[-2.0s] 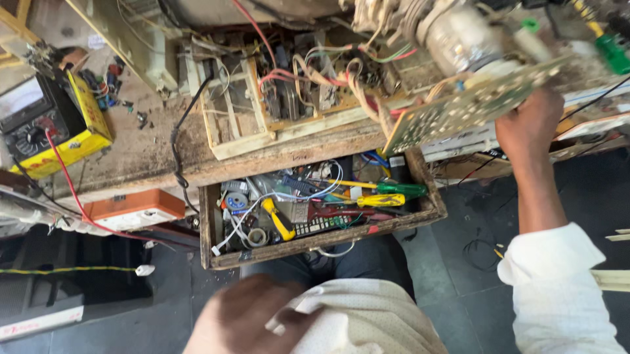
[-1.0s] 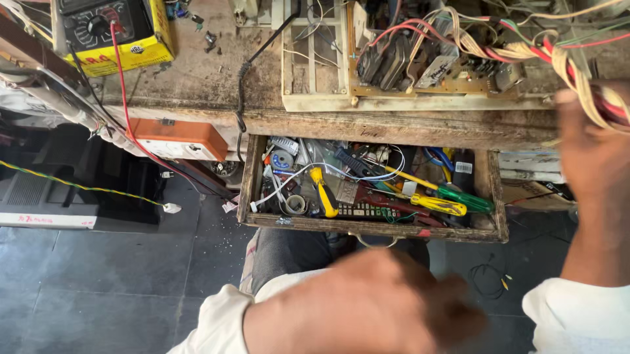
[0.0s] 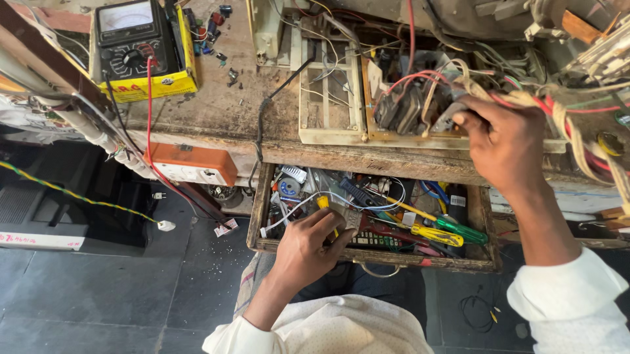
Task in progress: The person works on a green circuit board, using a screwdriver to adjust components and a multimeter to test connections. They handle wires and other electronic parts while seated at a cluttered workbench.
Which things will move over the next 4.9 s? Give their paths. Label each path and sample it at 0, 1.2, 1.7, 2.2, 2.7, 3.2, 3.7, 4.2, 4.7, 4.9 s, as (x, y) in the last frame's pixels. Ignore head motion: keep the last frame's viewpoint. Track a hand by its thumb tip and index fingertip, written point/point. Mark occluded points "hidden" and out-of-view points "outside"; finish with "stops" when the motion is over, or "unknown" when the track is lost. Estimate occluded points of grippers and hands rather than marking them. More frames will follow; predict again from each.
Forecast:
green and brown circuit board: (433, 96) (421, 172) (416, 171) (423, 171) stops
thin red and yellow wire pair: hidden (383, 66) (383, 66) (383, 66) (392, 50) (379, 54) (378, 54) (376, 66) stops
left hand: (350, 235)/(342, 225) (346, 223)/(340, 215) (345, 217)/(342, 209) (345, 219)/(342, 213) (342, 219)/(339, 212) (343, 216)/(339, 211) (344, 216)/(339, 212) (346, 217)/(341, 212) stops
right hand: (457, 116)/(460, 103) (437, 227)/(439, 211) (453, 238)/(451, 219) (465, 119)/(462, 102) (435, 85)/(439, 80) (419, 103)/(427, 91) (419, 108)/(425, 91) (411, 112)/(415, 99) (410, 111)/(421, 101) (408, 110)/(421, 100)

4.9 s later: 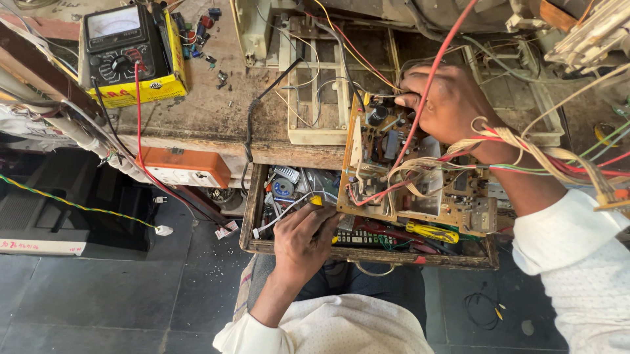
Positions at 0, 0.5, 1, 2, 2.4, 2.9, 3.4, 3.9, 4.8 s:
thin red and yellow wire pair: (360, 59) (362, 56) (363, 60) (385, 70) (378, 73) (374, 75) (378, 78) (385, 71) (354, 61)
right hand: (397, 104)/(410, 93) (401, 105)/(418, 94) (400, 103)/(411, 92) (445, 121)/(442, 105) (448, 125)/(452, 111) (460, 121)/(445, 100) (456, 122)/(448, 105) (447, 111)/(447, 84) (460, 129)/(452, 117)

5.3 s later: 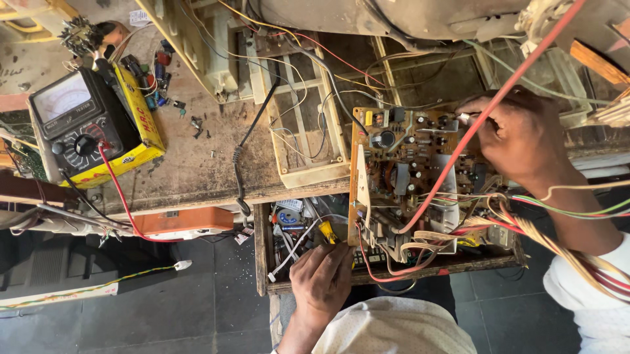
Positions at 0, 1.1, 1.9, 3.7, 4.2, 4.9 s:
green and brown circuit board: (428, 182) (432, 194) (449, 187) (374, 185) (360, 229) (354, 219)
left hand: (351, 248)/(345, 245) (348, 247)/(345, 237) (346, 250)/(358, 243) (400, 57)/(402, 41) (281, 215)/(271, 199) (313, 280)/(292, 261)
right hand: (472, 119)/(462, 110) (549, 166)/(551, 153) (533, 198)/(535, 186) (395, 296)/(393, 285) (393, 292)/(391, 280) (392, 294)/(387, 281)

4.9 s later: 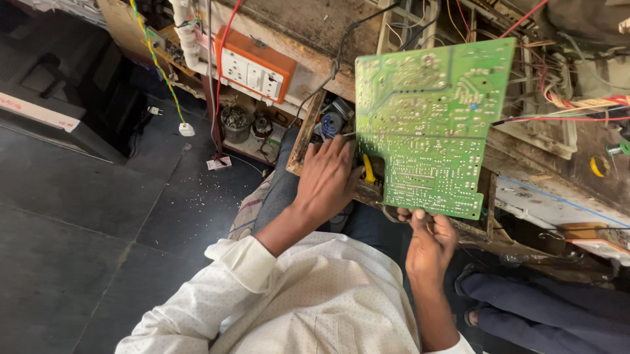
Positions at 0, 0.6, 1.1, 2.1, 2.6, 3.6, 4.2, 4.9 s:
green and brown circuit board: (433, 130) (454, 130) (460, 125) (463, 121) (476, 127) stops
long yellow-handled screwdriver: (479, 210) (479, 210) (479, 210) (479, 210) (479, 210) (488, 209) (578, 272) (597, 235)
left hand: (359, 170)/(350, 146) (365, 142)/(369, 126) (370, 141)/(372, 124) (371, 140)/(372, 120) (369, 159)/(372, 144) (431, 258)/(438, 243) (471, 240)/(479, 230) (445, 221)/(457, 235)
right hand: (419, 211)/(416, 202) (417, 204)/(411, 207) (414, 202)/(411, 199) (422, 204)/(415, 202) (520, 232)/(512, 236) (504, 220)/(509, 209) outside (589, 237)/(597, 223)

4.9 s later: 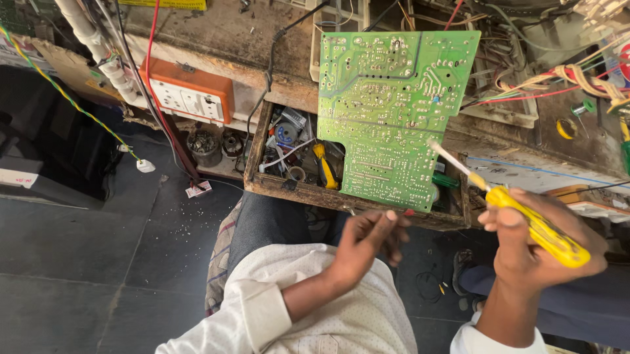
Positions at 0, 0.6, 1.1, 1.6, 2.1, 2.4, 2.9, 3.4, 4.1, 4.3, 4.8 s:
long yellow-handled screwdriver: (507, 202) (501, 183) (495, 170) (484, 177) (479, 184) (492, 179) (501, 168) (495, 161) (490, 166) (483, 167) (497, 165)
left hand: (391, 214)/(407, 225) (386, 204)/(404, 217) stops
right hand: (502, 204)/(511, 189) (494, 183)/(502, 170) (502, 183)/(503, 171) (501, 189)/(500, 178) (484, 189)/(491, 175) (495, 182)/(498, 171) (513, 169)/(508, 166) (511, 161)/(507, 163) (515, 164)/(522, 165) (499, 165)/(502, 163) (512, 168)/(508, 163)

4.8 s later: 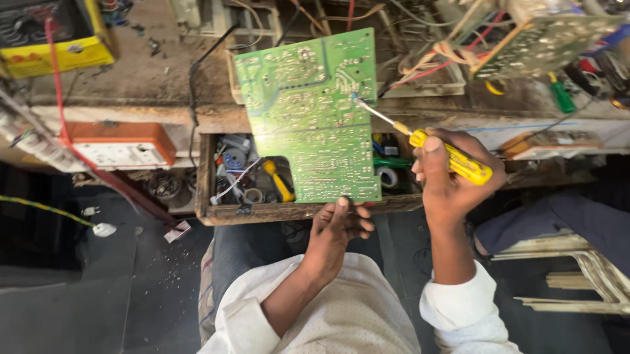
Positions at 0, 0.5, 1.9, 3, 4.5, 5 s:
green and brown circuit board: (317, 118) (326, 119) (325, 117) (327, 118) (330, 105) (335, 106)
long yellow-handled screwdriver: (423, 141) (430, 163) (429, 163) (408, 146) (265, 116) (264, 117)
right hand: (433, 142)/(431, 137) (438, 159)/(437, 151) (446, 159)/(440, 156) (415, 150)/(416, 140) (272, 130)/(256, 109) (269, 127)/(252, 108)

